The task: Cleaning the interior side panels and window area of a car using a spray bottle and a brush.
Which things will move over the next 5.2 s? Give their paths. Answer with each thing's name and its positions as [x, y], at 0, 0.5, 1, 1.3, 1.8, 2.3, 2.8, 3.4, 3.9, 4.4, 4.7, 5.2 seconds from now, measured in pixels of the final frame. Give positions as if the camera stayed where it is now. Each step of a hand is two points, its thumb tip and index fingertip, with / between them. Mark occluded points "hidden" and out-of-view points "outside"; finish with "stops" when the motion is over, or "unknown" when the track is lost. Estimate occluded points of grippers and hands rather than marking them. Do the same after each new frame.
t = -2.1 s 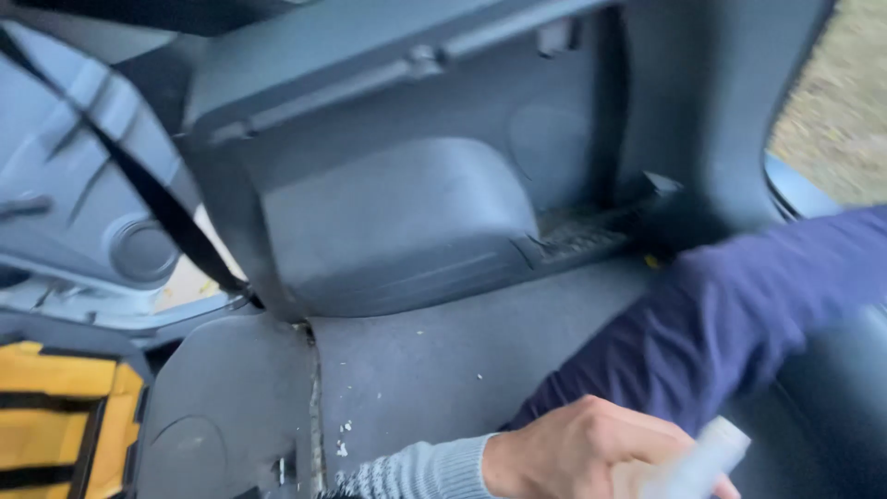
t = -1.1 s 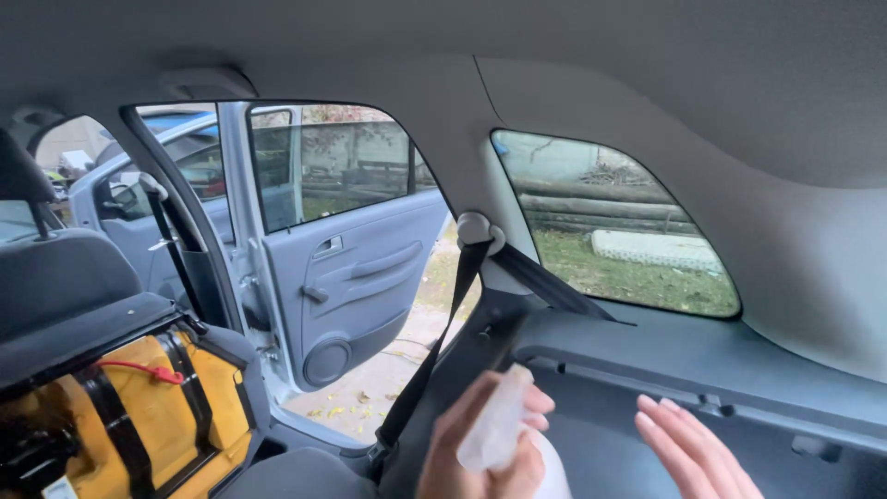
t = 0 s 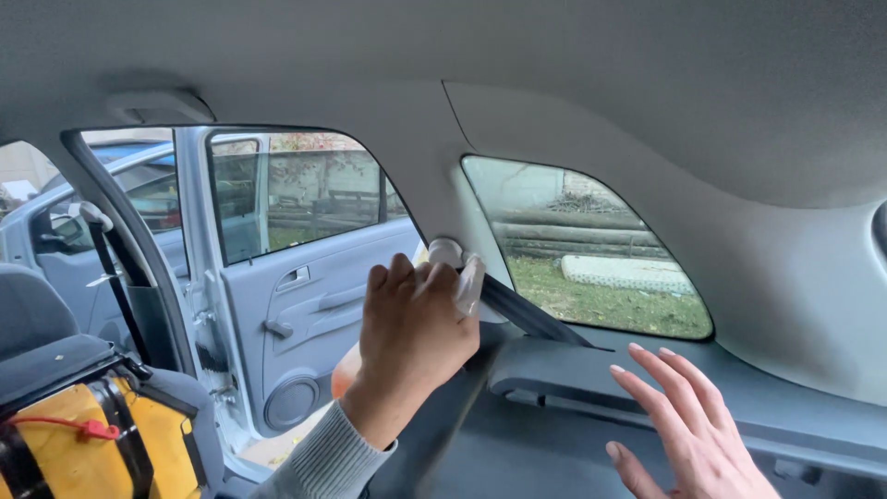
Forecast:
translucent spray bottle with orange liquid: [402, 340] [436, 399] [417, 456] [397, 437] [382, 407] [404, 365] [528, 365] [639, 461] [674, 486] [533, 403] [555, 432] outside
black seat belt: [516, 308] [516, 308] [490, 297] [488, 300] [495, 309] [491, 315] stops
left hand: [458, 300]/[462, 272] [468, 354]/[464, 343] [454, 415]/[451, 398] [421, 393]/[418, 389] [400, 340]/[399, 320] [394, 299]/[390, 271] [495, 290]/[492, 281] [611, 392]/[612, 387] [684, 447]/[682, 436] [486, 323]/[473, 284] [528, 348]/[520, 295] [660, 463]/[648, 460]
right hand: [614, 449]/[621, 370] [562, 379]/[579, 315] [544, 338]/[555, 324] [540, 329]/[554, 317] [542, 337]/[544, 321] [550, 352]/[546, 313] [534, 435]/[554, 323] outside/[665, 424] outside/[647, 489] outside/[641, 456] outside/[667, 476] outside

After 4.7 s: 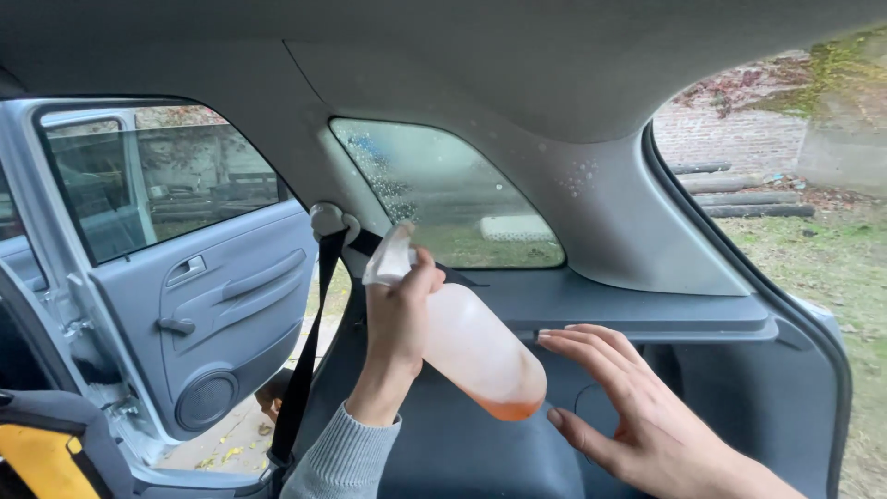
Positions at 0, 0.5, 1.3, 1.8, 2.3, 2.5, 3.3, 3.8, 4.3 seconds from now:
translucent spray bottle with orange liquid: [457, 333] [535, 367] [686, 367] [627, 350] [694, 404] [678, 470] hidden hidden hidden
left hand: [424, 265]/[412, 221] [539, 336]/[531, 336] [676, 331]/[658, 319] [599, 330]/[591, 323] [620, 401]/[625, 378] [614, 473]/[609, 457] outside unknown
right hand: [554, 422]/[542, 342] [579, 446]/[570, 362] [658, 439]/[647, 375] [615, 439]/[592, 364] outside/[659, 405] outside/[685, 451] outside unknown

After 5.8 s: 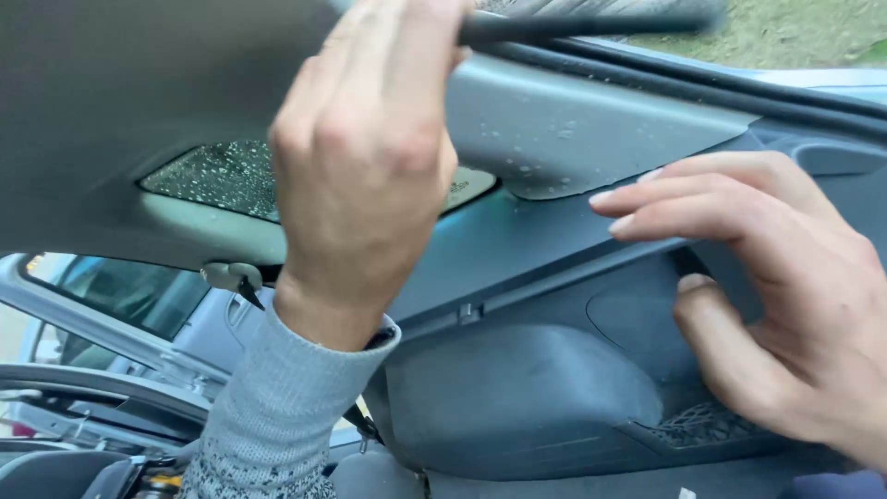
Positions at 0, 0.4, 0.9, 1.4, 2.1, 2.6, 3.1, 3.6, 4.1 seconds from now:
black detailing brush: [554, 25] [499, 48] [388, 92] [672, 116] [473, 197] [522, 221] [455, 206] [384, 159] [309, 127]
left hand: [426, 67]/[436, 22] [480, 57]/[485, 25] [499, 80]/[500, 82] [604, 114]/[623, 108] [510, 158]/[534, 157] [495, 179]/[506, 177] [442, 165]/[460, 162] [352, 122]/[351, 100] [247, 104]/[246, 92]
right hand: [704, 280]/[637, 217] [796, 254]/[720, 184] outside/[815, 156] [819, 219]/[754, 145] [820, 227]/[734, 161] [799, 231]/[702, 168] [757, 241]/[670, 183] [600, 248]/[514, 217] [590, 233]/[509, 198]

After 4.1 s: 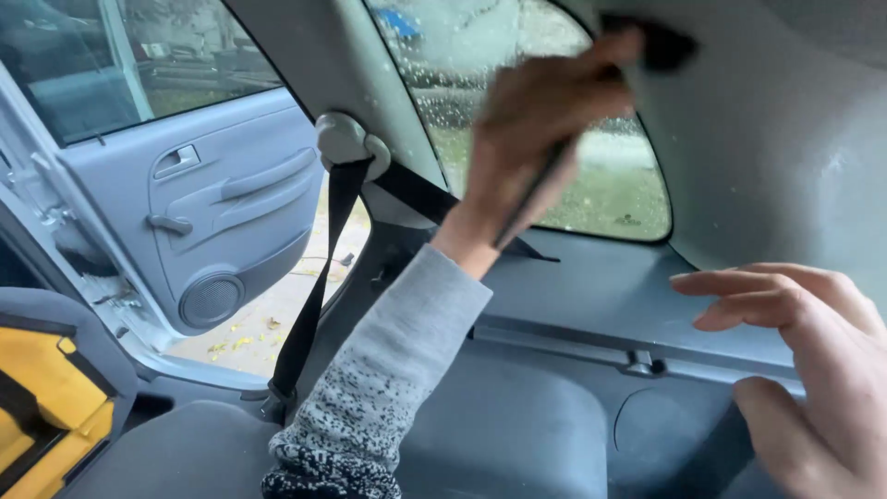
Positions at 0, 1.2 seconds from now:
black detailing brush: [575, 132] [363, 69]
left hand: [549, 73]/[568, 67] [437, 18]/[443, 28]
right hand: [762, 397]/[709, 321] [734, 349]/[680, 285]

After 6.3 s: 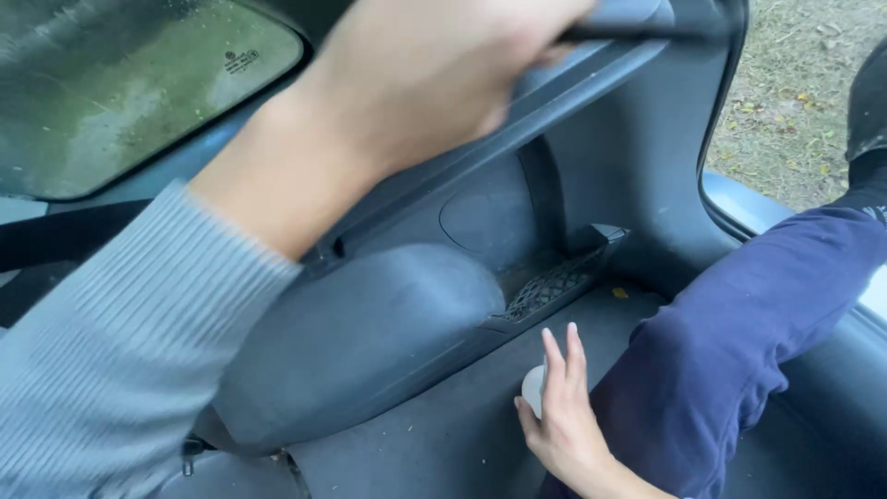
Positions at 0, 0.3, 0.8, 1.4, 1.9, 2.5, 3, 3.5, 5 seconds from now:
translucent spray bottle with orange liquid: [538, 391] [538, 391] [471, 404] outside outside outside outside outside hidden
black detailing brush: hidden [247, 46] [168, 494] outside outside outside outside outside hidden
right hand: [520, 401]/[543, 327] [517, 370]/[542, 324] [466, 431]/[438, 383] [309, 435]/[286, 401] outside outside [34, 376]/[37, 338] [79, 398]/[74, 370] [160, 424]/[139, 396]

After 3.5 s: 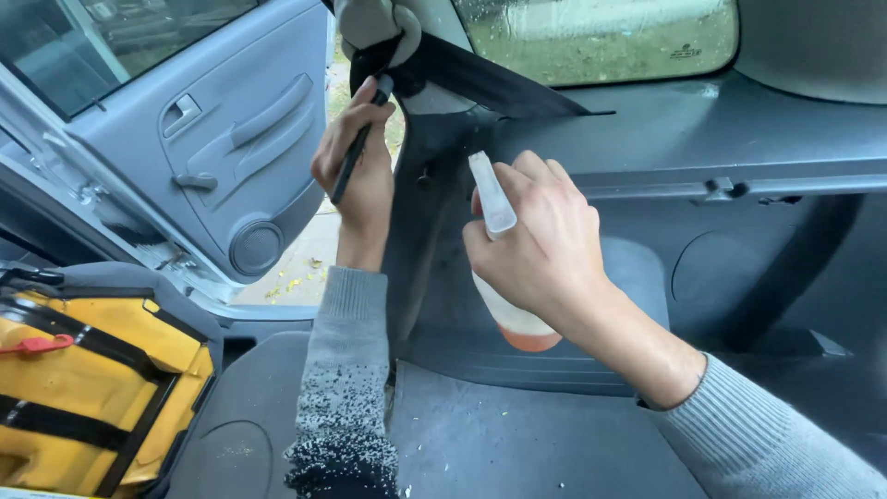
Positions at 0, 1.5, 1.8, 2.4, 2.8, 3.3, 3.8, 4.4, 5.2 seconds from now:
translucent spray bottle with orange liquid: [513, 277] [607, 272] [635, 275] [803, 289] outside outside [833, 316] [846, 357] outside
black detailing brush: [360, 128] [136, 21] [209, 18] [346, 12] [413, 9] [547, 66] [362, 74] [373, 118] [462, 140]
left hand: [401, 129]/[404, 126] outside [334, 10]/[325, 6] [405, 31]/[395, 23] [510, 26]/[498, 32] [558, 57]/[544, 56] [423, 104]/[413, 91] [445, 140]/[422, 138] [557, 151]/[514, 151]
right hand: [484, 223]/[492, 207] [547, 251]/[547, 229] [559, 264]/[561, 241] [641, 296]/[639, 266] [682, 265]/[701, 260] [693, 244]/[703, 242] [625, 240]/[657, 243] [666, 284]/[698, 289] outside

